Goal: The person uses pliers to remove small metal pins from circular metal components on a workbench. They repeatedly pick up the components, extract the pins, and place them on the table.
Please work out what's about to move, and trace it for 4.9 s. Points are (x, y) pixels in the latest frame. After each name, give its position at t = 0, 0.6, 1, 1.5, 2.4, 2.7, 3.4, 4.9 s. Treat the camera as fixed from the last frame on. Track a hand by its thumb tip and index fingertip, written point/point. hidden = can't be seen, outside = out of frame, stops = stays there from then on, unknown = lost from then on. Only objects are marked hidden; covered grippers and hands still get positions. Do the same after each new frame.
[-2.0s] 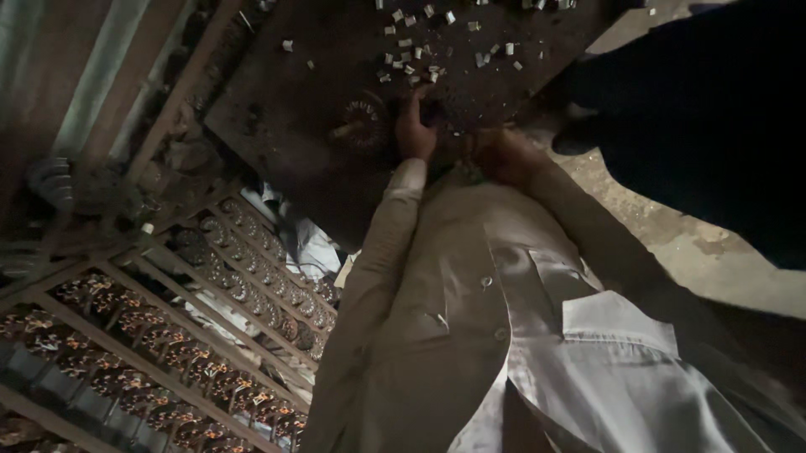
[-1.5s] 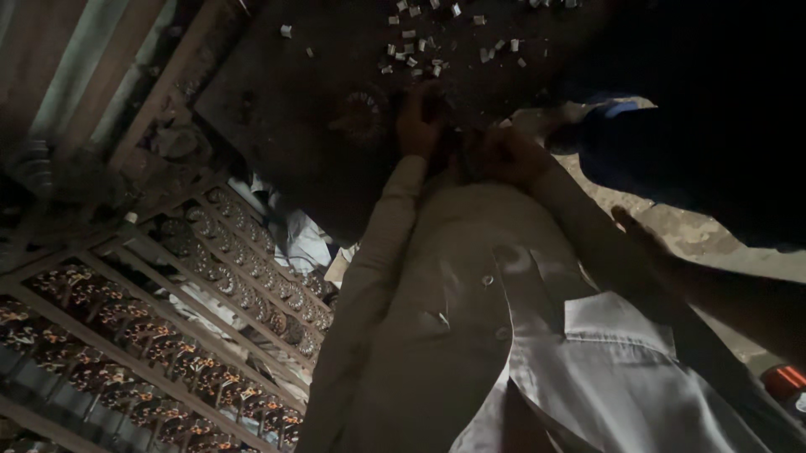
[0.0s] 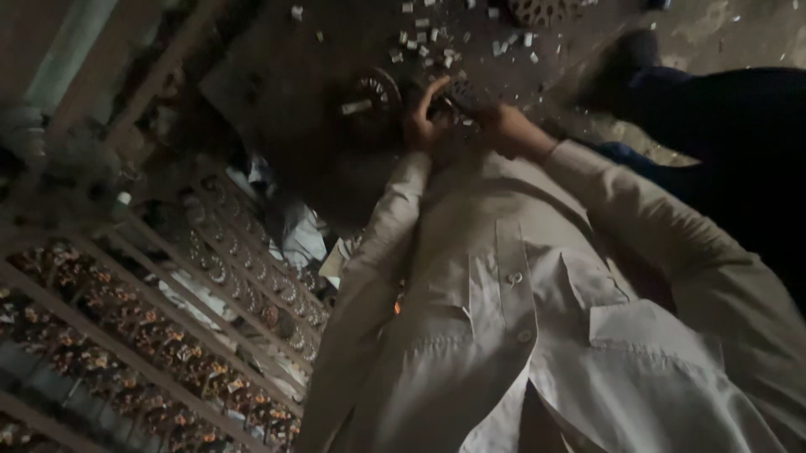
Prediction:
metal pliers: (469, 111) (474, 94) (486, 110) (538, 105) (558, 127) (552, 122) (502, 77) (524, 66)
dark slotted metal disc with shaft: (456, 107) (465, 114) (454, 97) (443, 98) (439, 68) (442, 65) (446, 74) (452, 64)
left hand: (449, 101)/(445, 79) (452, 97)/(451, 69) (441, 70)/(440, 59) (442, 105)/(429, 91) (444, 102)/(450, 87) (448, 74)/(449, 57) (456, 79)/(447, 68) (459, 73)/(453, 57)
right hand: (482, 127)/(481, 129) (483, 117)/(486, 118) (488, 124)/(486, 114) (556, 122)/(556, 122) (569, 146)/(574, 144) (568, 140)/(569, 138) (524, 97)/(512, 83) (534, 97)/(537, 86)

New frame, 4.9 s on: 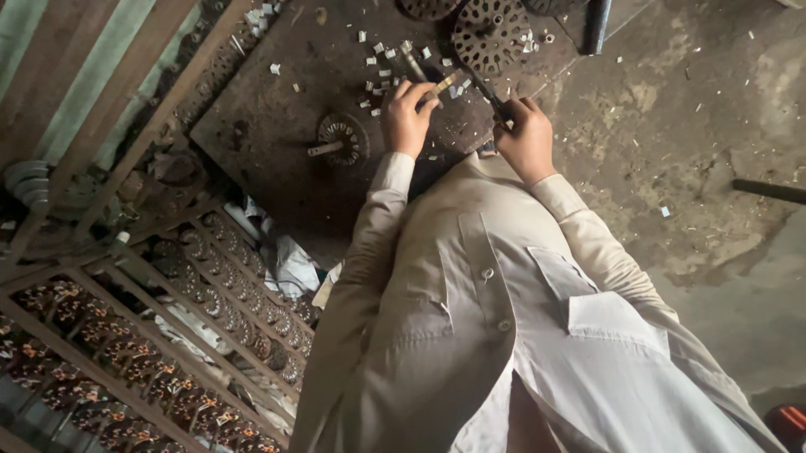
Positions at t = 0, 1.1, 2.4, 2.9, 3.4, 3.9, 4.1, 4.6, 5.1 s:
metal pliers: (491, 98) (513, 87) (482, 130) (512, 103) (509, 101) (490, 113) (495, 104) (473, 131) (494, 114)
dark slotted metal disc with shaft: (429, 93) (430, 129) (426, 137) (454, 90) (449, 115) (439, 116) (439, 118) (432, 133) (452, 97)
left hand: (435, 102)/(430, 87) (414, 132)/(420, 120) (406, 133)/(413, 121) (443, 109)/(434, 90) (444, 122)/(444, 109) (429, 127)/(424, 116) (436, 129)/(436, 115) (421, 135)/(419, 125) (449, 112)/(442, 92)
right hand: (500, 125)/(503, 116) (518, 96)/(499, 74) (500, 136)/(486, 122) (529, 119)/(520, 102) (526, 127)/(515, 99) (511, 133)/(496, 112) (511, 129)/(500, 102) (494, 155)/(481, 133) (502, 137)/(499, 113)

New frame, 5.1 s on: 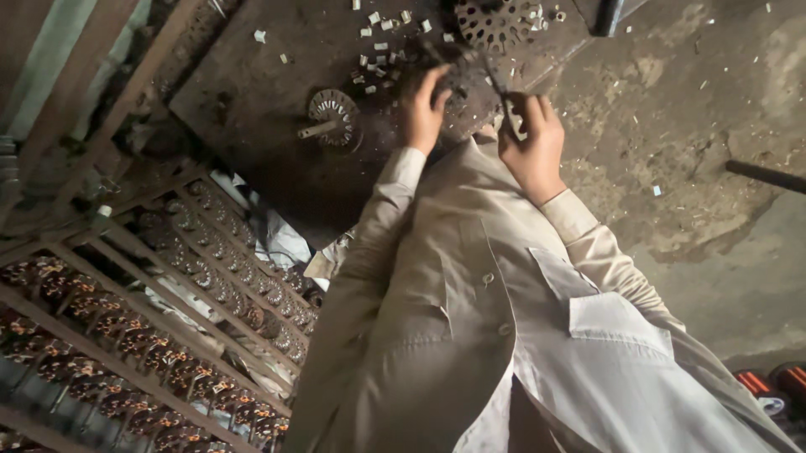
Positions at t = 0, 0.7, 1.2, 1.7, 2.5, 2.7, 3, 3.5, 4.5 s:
metal pliers: (502, 98) (493, 107) (496, 107) (475, 108) (551, 119) (537, 115) (532, 143) (406, 167) (350, 148)
dark slotted metal disc with shaft: (455, 74) (463, 106) (440, 114) (443, 108) (424, 34) (424, 43) stops
light slotted metal disc with shaft: (334, 121) (334, 121) (334, 121) (334, 121) (334, 121) (334, 121) (334, 121) (234, 162) (181, 99)
left hand: (452, 91)/(446, 69) (451, 114)/(445, 99) (447, 121)/(446, 108) (444, 116)/(440, 103) (462, 64)/(452, 55) (447, 115)/(442, 112) (350, 167)/(334, 157) (328, 129)/(312, 124) (318, 133)/(325, 93)
right hand: (508, 123)/(508, 98) (502, 136)/(501, 112) (502, 128)/(500, 99) (482, 135)/(482, 113) (553, 143)/(561, 127) (546, 138)/(543, 129) (528, 170)/(526, 170) (422, 186)/(411, 186) (354, 161)/(358, 169)

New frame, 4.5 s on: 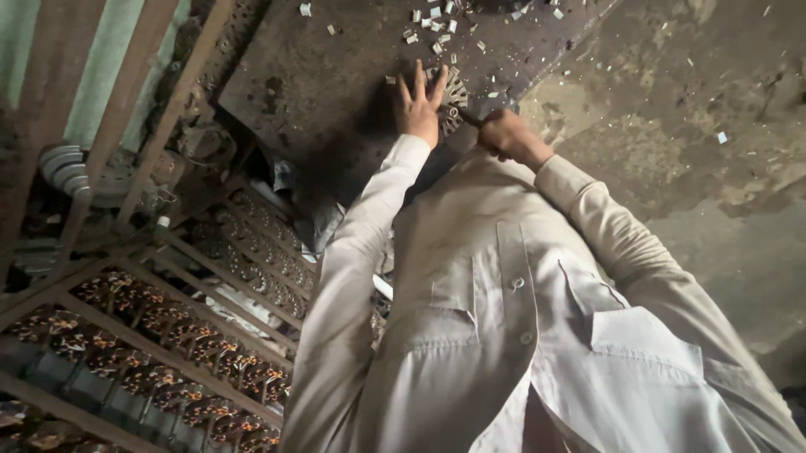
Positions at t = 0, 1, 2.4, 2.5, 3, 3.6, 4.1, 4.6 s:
metal pliers: (475, 122) (475, 129) (484, 130) (484, 131) (484, 128) (481, 137) (468, 146) (474, 140)
left hand: (432, 111)/(444, 67) (419, 116)/(455, 75) (440, 138)/(463, 75) (441, 135)/(464, 73) (441, 134)/(464, 72) (440, 132)/(463, 72) (448, 133)/(457, 69) (447, 116)/(444, 69)
right hand: (482, 136)/(484, 143) (479, 143)/(483, 150) (498, 142)/(490, 148) (495, 144)/(495, 153) (489, 141)/(485, 153) (486, 148)/(489, 154) (486, 164)/(482, 171) (488, 153)/(478, 159)

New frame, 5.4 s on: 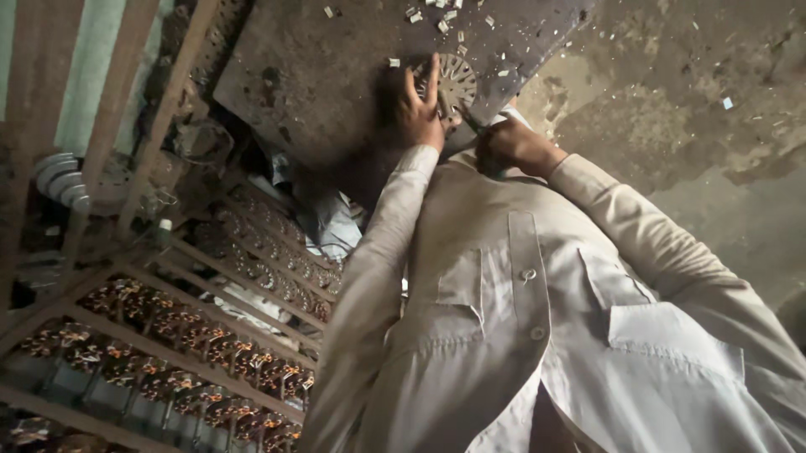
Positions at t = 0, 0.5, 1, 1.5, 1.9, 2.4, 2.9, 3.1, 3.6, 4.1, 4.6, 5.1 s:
metal pliers: (475, 126) (476, 128) (473, 125) (476, 96) (491, 111) (487, 113) (494, 111) (492, 111) (492, 106) (486, 110) (489, 109) (492, 105)
left hand: (457, 118)/(436, 63) (459, 119)/(427, 65) (457, 116)/(427, 65) (463, 107)/(417, 68) (440, 95)/(444, 49) (441, 95)/(439, 52) (446, 84)/(430, 53) (452, 84)/(433, 54) (452, 86)/(436, 54) (451, 80)/(420, 59) (452, 80)/(418, 59) (458, 86)/(417, 59)
right hand: (491, 146)/(483, 146) (490, 143)/(484, 147) (483, 141)/(484, 144) (486, 117)/(491, 117) (502, 136)/(502, 139) (496, 130)/(494, 137) (509, 128)/(504, 135) (512, 121)/(505, 131) (503, 119)/(502, 131) (510, 118)/(506, 131) (511, 129)/(505, 134) (508, 123)/(505, 125)

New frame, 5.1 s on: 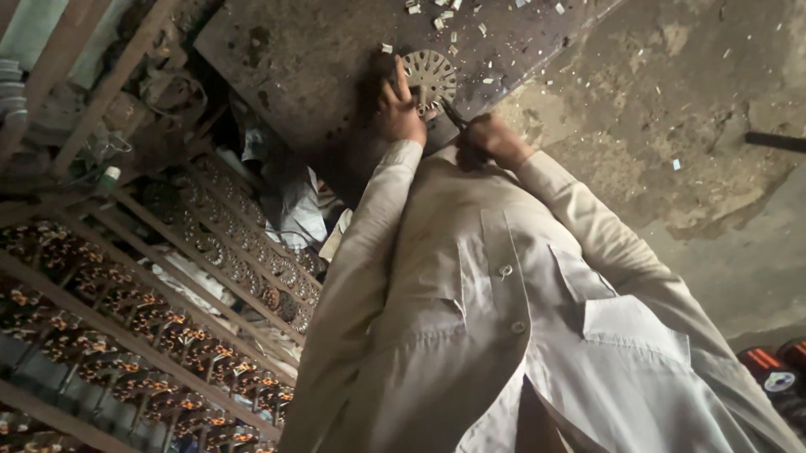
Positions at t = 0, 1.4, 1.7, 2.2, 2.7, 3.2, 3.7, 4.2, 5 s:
metal pliers: (456, 120) (457, 107) (457, 113) (452, 111) (453, 112) (455, 117) (511, 121) (521, 97) (457, 113)
left hand: (428, 94)/(393, 59) (418, 88)/(384, 69) (410, 101)/(384, 66) (432, 112)/(378, 73) (427, 112)/(380, 77) (441, 108)/(383, 79) (405, 76)/(394, 70) (440, 96)/(435, 92) (460, 117)/(434, 99)
right hand: (468, 139)/(464, 141) (468, 116)/(470, 131) (474, 138)/(467, 141) (473, 137)/(470, 136) (462, 141)/(465, 140) (467, 137)/(469, 141) (523, 146)/(516, 146) (527, 123)/(518, 121) (454, 113)/(465, 129)

